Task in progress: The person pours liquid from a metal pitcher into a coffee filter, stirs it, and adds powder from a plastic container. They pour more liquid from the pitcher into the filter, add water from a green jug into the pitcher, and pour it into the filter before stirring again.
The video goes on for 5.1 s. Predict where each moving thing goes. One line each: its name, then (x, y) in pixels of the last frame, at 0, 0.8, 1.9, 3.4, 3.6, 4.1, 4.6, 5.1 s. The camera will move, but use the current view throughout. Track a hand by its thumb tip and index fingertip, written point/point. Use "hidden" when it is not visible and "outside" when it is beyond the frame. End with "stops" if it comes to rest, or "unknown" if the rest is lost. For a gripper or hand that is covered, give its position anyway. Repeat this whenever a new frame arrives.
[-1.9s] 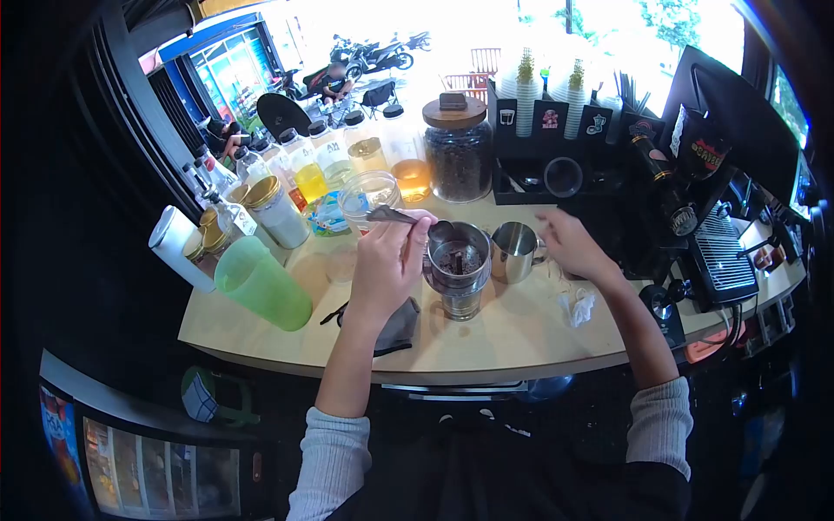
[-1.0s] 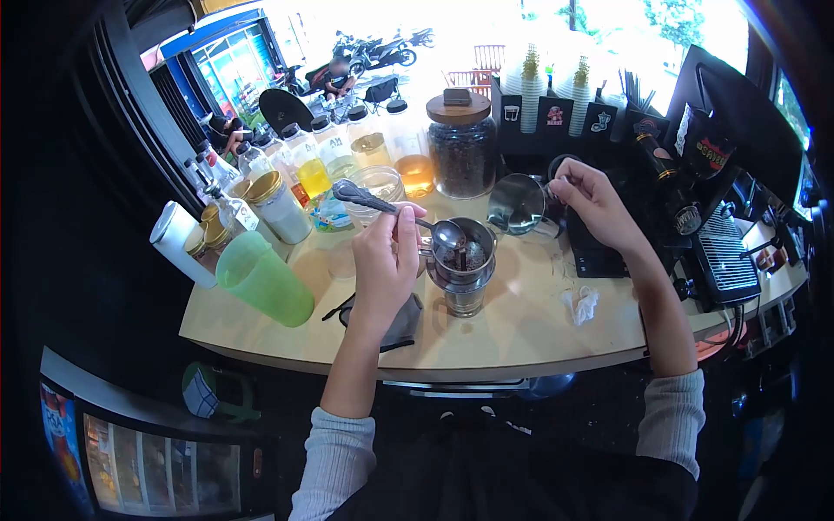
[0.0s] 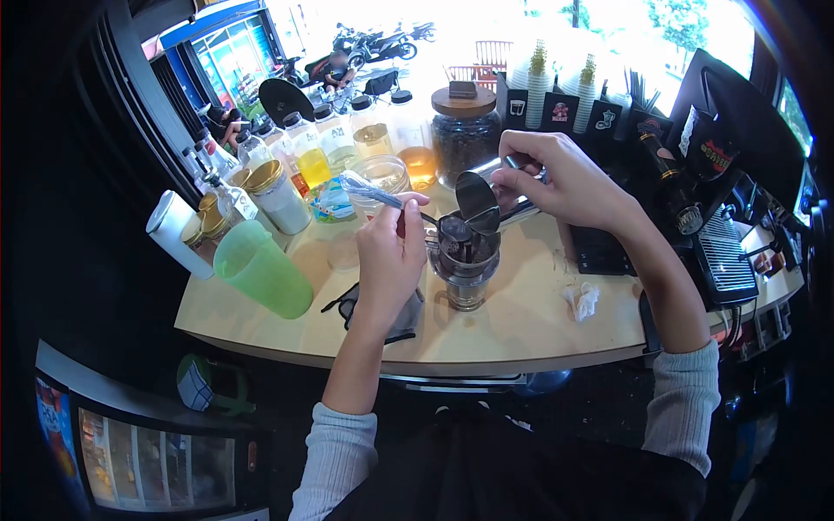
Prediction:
stainless steel pitcher: (495, 195) (495, 188) (496, 199) (508, 199) (498, 196) (485, 208) (510, 210) (534, 230)
metal spoon: (408, 207) (399, 210) (389, 216) (398, 222) (399, 223) (402, 222) (403, 224) (410, 228)
left hand: (414, 203)/(422, 203) (418, 209)/(430, 217) (400, 210)/(410, 216) (413, 217)/(419, 219) (416, 218)/(420, 221) (424, 220)/(425, 222) (419, 220)/(423, 223) (424, 221)/(431, 223)
right hand: (496, 175)/(517, 177) (498, 164)/(518, 166) (502, 178)/(522, 177) (513, 182)/(538, 176) (504, 178)/(526, 173) (487, 196)/(509, 180) (522, 193)/(541, 188) (558, 203)/(559, 214)

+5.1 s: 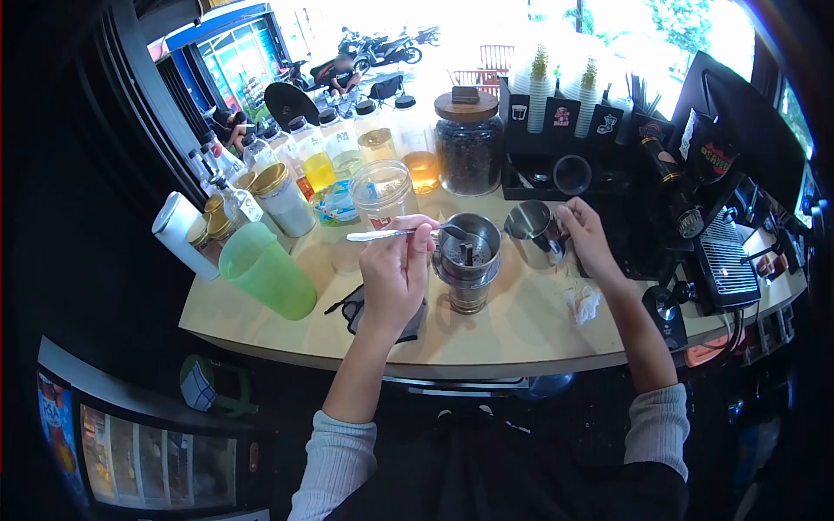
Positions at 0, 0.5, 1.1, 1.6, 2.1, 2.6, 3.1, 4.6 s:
metal spoon: (412, 231) (420, 232) (479, 242) (504, 241) (515, 247) (515, 242) (527, 233) (515, 256)
metal drip coffee filter: (467, 249) (467, 249) (467, 249) (469, 251) (468, 237) (466, 229) stops
left hand: (425, 224)/(432, 226) (432, 224)/(438, 227) (488, 240)/(487, 228) (441, 239)/(426, 231) (427, 220)/(435, 235) (430, 216)/(433, 228) (432, 215)/(432, 226) (432, 228)/(430, 237)
right hand: (558, 207)/(559, 218) (559, 226)/(558, 238) (523, 252)/(518, 205) (512, 257)/(508, 242) (529, 257)/(520, 252) (542, 231)/(516, 234) (551, 222)/(533, 230) (539, 289)/(539, 273)

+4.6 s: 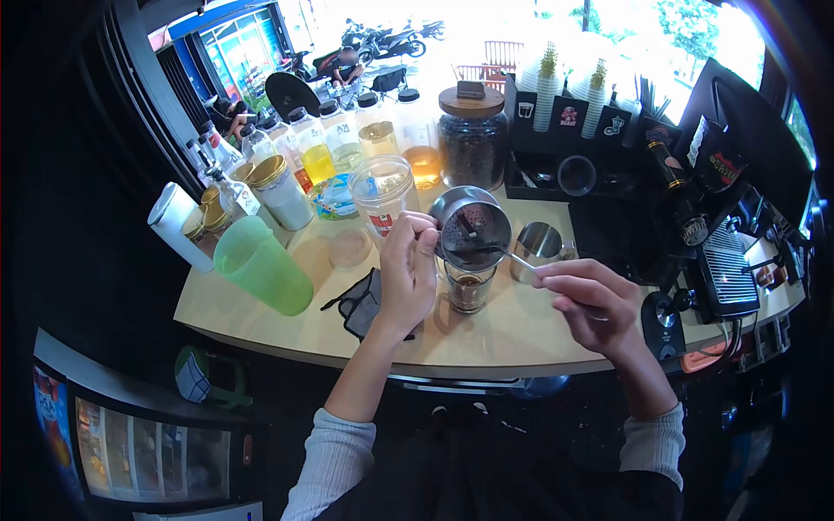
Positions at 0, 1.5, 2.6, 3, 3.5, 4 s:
metal spoon: (521, 262) (515, 280) (553, 252) stops
left hand: (434, 229)/(432, 237) (438, 232)/(435, 239) (422, 211)/(428, 224) (424, 211)/(430, 226) (429, 223)/(434, 231) (438, 231)/(429, 235)
right hand: (545, 297)/(546, 282) (523, 336)/(517, 317) (568, 288)/(564, 269) (570, 288)/(565, 269) stops

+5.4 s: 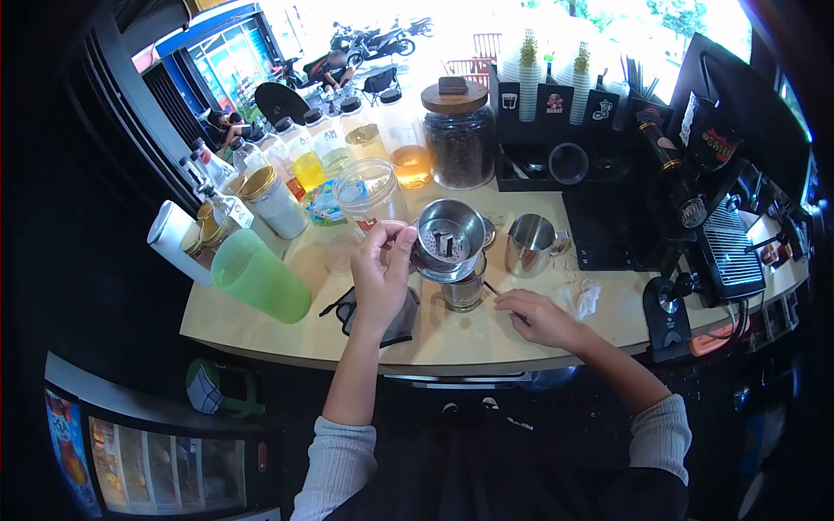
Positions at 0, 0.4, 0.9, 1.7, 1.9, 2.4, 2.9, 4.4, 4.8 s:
stainless steel pitcher: (529, 244) (529, 244) (540, 218) (480, 202) (478, 204) (479, 204) (481, 199) (457, 197) (466, 206)
left hand: (413, 228)/(409, 234) (407, 230)/(407, 238) (412, 235)/(411, 240) (418, 239)/(420, 241) (420, 240)/(420, 243) (426, 241)/(422, 243) (424, 239)/(421, 243) (428, 244)/(420, 241) (425, 248)/(412, 246)
right hand: (512, 318)/(502, 305) (563, 236)/(562, 221) (571, 206)/(573, 216) (496, 170)/(525, 167) (494, 171)/(523, 167) (489, 183)/(523, 172) (495, 179)/(525, 168) (464, 187)/(494, 168) (481, 196)/(498, 170)

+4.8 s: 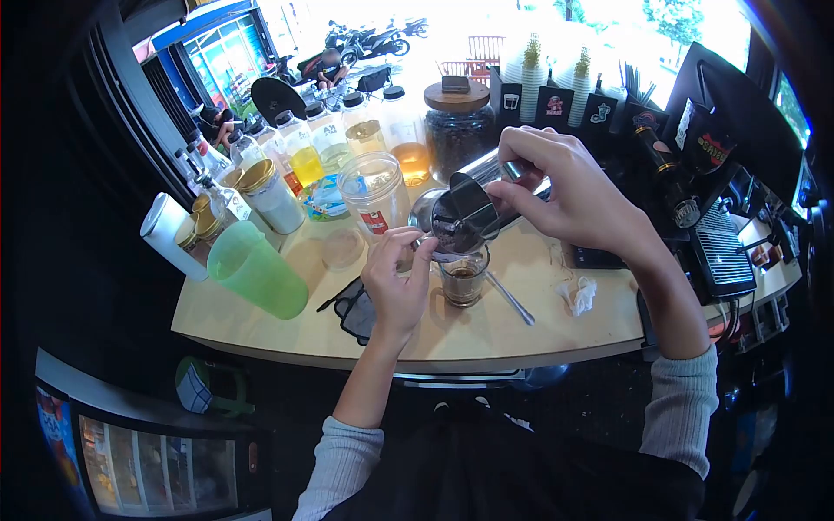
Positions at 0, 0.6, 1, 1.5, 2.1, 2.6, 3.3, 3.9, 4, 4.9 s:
stainless steel pitcher: (487, 195) (517, 187) (543, 212) (528, 245) stops
metal drip coffee filter: (451, 224) (450, 230) (451, 226) (452, 224) (457, 230) (460, 239) stops
clear plastic container with red label: (378, 206) (378, 206) (378, 206) (378, 206) (378, 206) (378, 206) (378, 206) (390, 218) stops
left hand: (433, 241)/(420, 239) (415, 229)/(413, 232) (408, 218)/(415, 220) (410, 216)/(418, 220) (415, 222)/(417, 225) (424, 222)/(432, 230) (381, 233)/(374, 221) (402, 263)/(374, 215) (399, 264)/(371, 213) (394, 268)/(364, 212)
right hand: (496, 188)/(512, 164) (531, 172)/(555, 171) (564, 193)/(574, 205) (555, 228)/(560, 240) (551, 239)/(552, 250) (550, 242)/(551, 248) (560, 225)/(567, 216) (379, 198)/(376, 199) (377, 204)/(375, 205) (394, 210)/(401, 201)

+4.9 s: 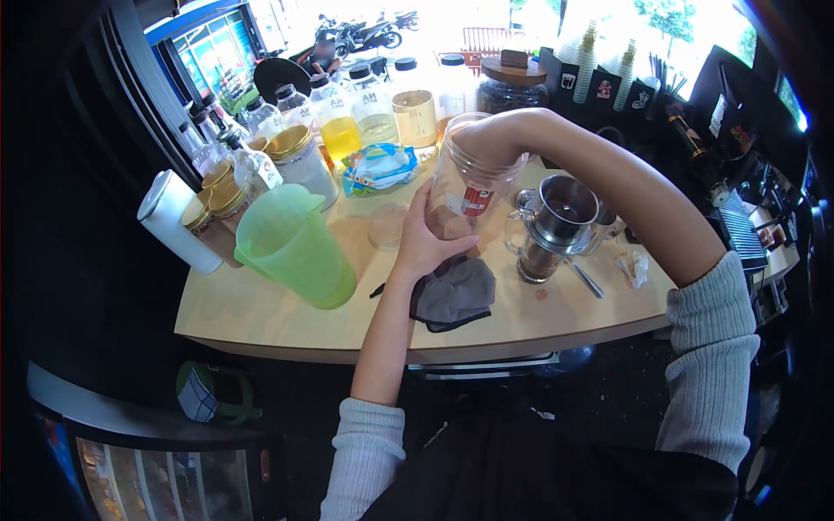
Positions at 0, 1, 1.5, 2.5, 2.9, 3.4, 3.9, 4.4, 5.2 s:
clear plastic container with red label: (469, 186) (463, 177) (466, 183) (448, 182) stops
white plastic spoon: hidden (490, 152) (495, 141) (615, 193) (617, 191) (616, 187) (610, 195) stops
right hand: (479, 175)/(485, 166) (510, 140)/(501, 147) (539, 131)/(534, 140) (640, 199)/(640, 202) (644, 198)/(645, 197) (643, 194)/(644, 194) (640, 206)/(644, 202) stops

